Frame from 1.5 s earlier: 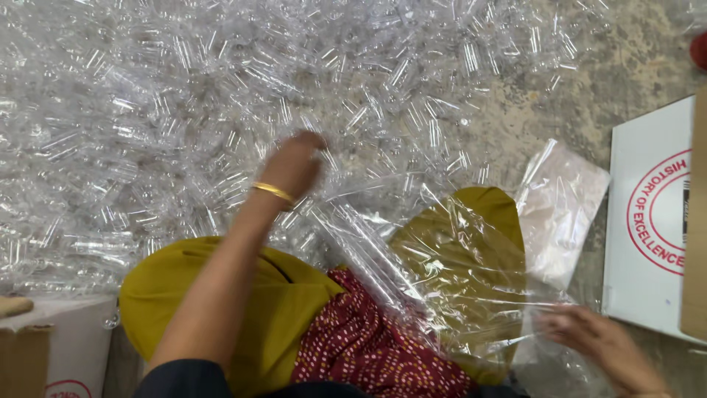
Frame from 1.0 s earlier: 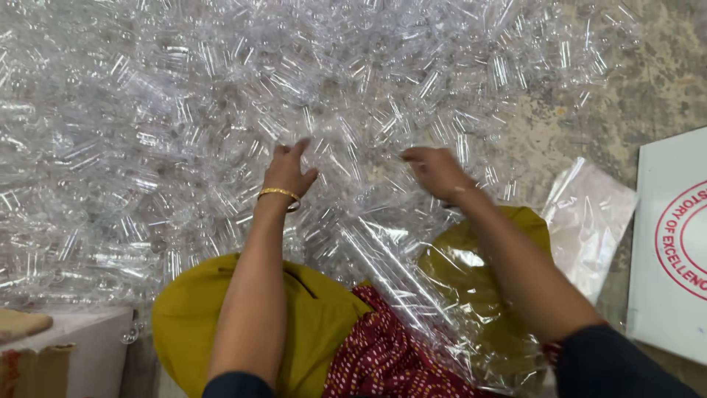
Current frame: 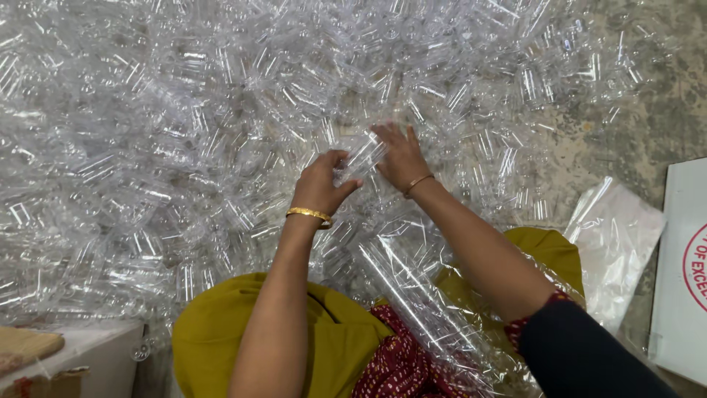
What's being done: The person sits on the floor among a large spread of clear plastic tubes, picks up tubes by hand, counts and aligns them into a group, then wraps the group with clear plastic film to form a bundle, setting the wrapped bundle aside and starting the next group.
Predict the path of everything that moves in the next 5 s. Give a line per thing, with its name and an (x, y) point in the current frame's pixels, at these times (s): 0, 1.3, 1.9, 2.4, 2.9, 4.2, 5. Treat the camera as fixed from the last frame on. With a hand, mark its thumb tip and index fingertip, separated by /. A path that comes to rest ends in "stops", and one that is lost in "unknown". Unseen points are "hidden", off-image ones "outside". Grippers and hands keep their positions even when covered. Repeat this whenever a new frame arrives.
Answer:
stack of clear plastic tubes: (356, 158) (327, 122) (330, 140) (346, 134) (378, 137) (359, 143) (359, 144)
left hand: (359, 185)/(343, 156) (350, 142)/(320, 115) (307, 171)/(301, 132) (322, 176)/(320, 139) (319, 179)/(328, 146) (340, 132)/(345, 115) (329, 125)/(345, 109)
right hand: (381, 158)/(378, 122) (409, 159)/(409, 152) (380, 147)/(381, 138) (375, 150)/(371, 144) (436, 108)/(445, 92) (364, 228)/(384, 189) (373, 224)/(388, 190)

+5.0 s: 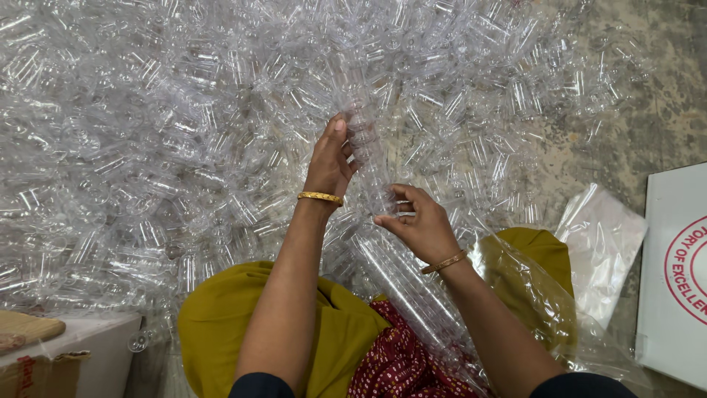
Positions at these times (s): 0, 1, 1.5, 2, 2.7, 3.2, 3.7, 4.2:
clear plastic bag: (473, 304) (473, 304) (473, 304) (473, 304) (473, 304) (475, 296) (472, 290) (470, 272)
stack of clear plastic tubes: (366, 142) (367, 147) (362, 136) (382, 127) (408, 118) (617, 204) (557, 352) (458, 271)
left hand: (338, 121)/(353, 109) (344, 119)/(351, 109) (346, 124)/(350, 108) (372, 136)/(373, 110) (406, 181)/(402, 113) (544, 359)/(541, 341) (541, 290)/(550, 288) (619, 361)/(638, 344)
right hand: (377, 220)/(391, 188) (377, 224)/(392, 191) (377, 222)/(389, 193) (395, 218)/(399, 192) (418, 218)/(416, 183) (592, 311)/(642, 282) outside (512, 336)/(508, 299)

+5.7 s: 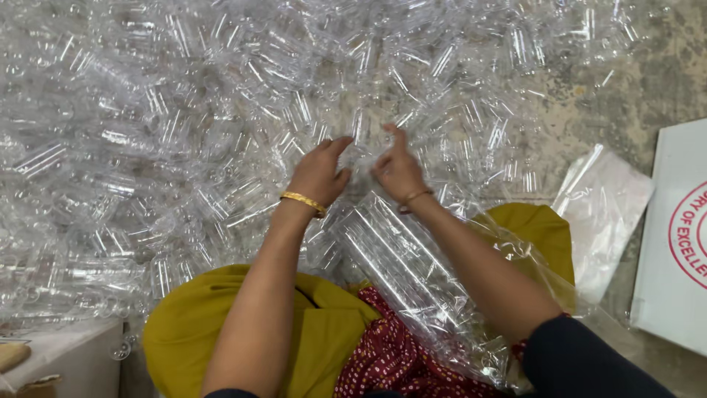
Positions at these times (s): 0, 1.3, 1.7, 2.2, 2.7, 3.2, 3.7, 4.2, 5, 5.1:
stack of clear plastic tubes: (360, 158) (367, 125) (367, 120) (381, 117) (373, 130) (362, 140) (365, 148) (381, 147) (368, 122) (350, 112)
left hand: (348, 170)/(350, 137) (355, 161)/(359, 104) (360, 151)/(354, 96) (356, 149)/(360, 149) (381, 155)/(360, 113) (354, 143)/(362, 113) (349, 147)/(377, 123) (360, 158)/(386, 126) (350, 159)/(346, 120) (339, 152)/(331, 114)
right hand: (368, 169)/(383, 122) (390, 120)/(384, 83) (362, 165)/(389, 86) (368, 157)/(413, 81) (372, 165)/(397, 109) (429, 132)/(437, 112) (461, 98)/(460, 86) (459, 71)/(458, 43) (478, 57)/(467, 38) (437, 102)/(429, 90)

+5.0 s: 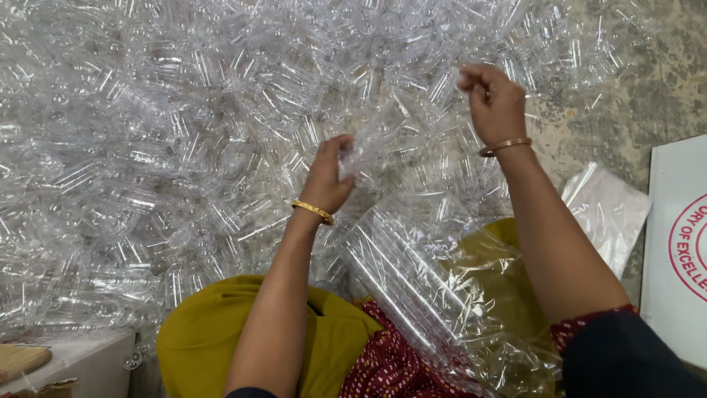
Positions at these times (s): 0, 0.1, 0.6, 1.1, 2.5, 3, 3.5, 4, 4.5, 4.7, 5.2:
stack of clear plastic tubes: (370, 142) (354, 132) (366, 152) (360, 114) (331, 96) (332, 101) (335, 90) (365, 82) (369, 92) (373, 89) (378, 95)
left hand: (353, 177)/(350, 140) (343, 170)/(336, 134) (334, 189)/(336, 156) (357, 172)/(340, 133) (327, 132)/(335, 105) (338, 137)/(317, 90) (340, 140)/(334, 92) (348, 115)/(350, 86) (349, 113)/(349, 82) (359, 111)/(359, 88) (369, 107)/(371, 105)
right hand: (472, 81)/(460, 65) (435, 124)/(429, 113) (420, 116)/(436, 84) (407, 203)/(405, 179) (377, 194)/(382, 161) (385, 179)/(377, 154) (380, 183)/(375, 154) (396, 186)/(393, 157) (392, 189)/(390, 163) (392, 192)/(394, 165) (400, 185)/(399, 170)

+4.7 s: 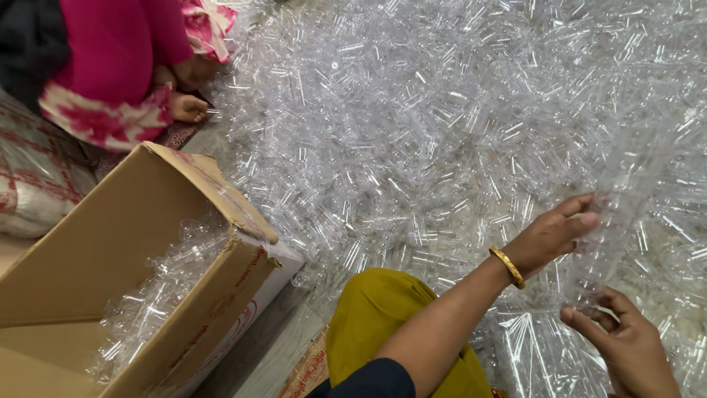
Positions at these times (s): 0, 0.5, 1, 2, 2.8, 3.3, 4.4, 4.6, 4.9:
stack of clear plastic tubes: (616, 210) (615, 217) (601, 222) (569, 220) (552, 231) outside outside outside (672, 220)
left hand: (593, 223)/(602, 201) (606, 224)/(603, 222) (588, 216)/(597, 212) (543, 191)/(560, 182) (556, 201)/(549, 187) (568, 217)/(559, 192) (569, 249)/(572, 200) (582, 288)/(594, 238) (583, 293)/(589, 243)
right hand: (569, 317)/(584, 292) (578, 316)/(583, 299) (575, 315)/(575, 299) (543, 319)/(554, 296) (541, 333)/(562, 307) (660, 307)/(702, 274) (681, 311)/outside (669, 269)/outside (616, 291)/(629, 265)

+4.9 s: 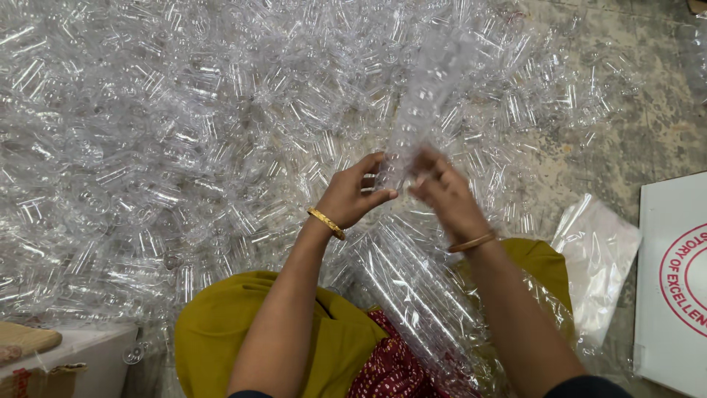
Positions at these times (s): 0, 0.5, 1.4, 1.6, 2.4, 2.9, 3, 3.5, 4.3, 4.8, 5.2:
clear plastic bag: (453, 304) (453, 304) (453, 304) (453, 304) (453, 304) (473, 335) (460, 315) (453, 283) (457, 301) (437, 309) (437, 309)
stack of clear plastic tubes: (420, 111) (396, 118) (385, 132) (368, 158) (370, 154) (512, 193) (569, 220) (542, 361) hidden hidden hidden
left hand: (396, 195)/(385, 154) (393, 191)/(376, 158) (366, 155)/(363, 131) (372, 150)/(359, 123) (349, 147)/(370, 133) (469, 260)/(471, 255) (522, 369)/(521, 353) (529, 332)/(583, 310) (425, 224)/(438, 214) (346, 174)/(329, 142) (297, 29)/(268, 0)
right hand: (413, 181)/(413, 157) (398, 205)/(393, 203) (388, 219)/(396, 191) (380, 231)/(396, 201) (384, 243)/(398, 212) (503, 276)/(532, 236) (549, 318)/(583, 278) outside (597, 361)/(588, 346) (496, 156)/(503, 136) (437, 55)/(457, 32)

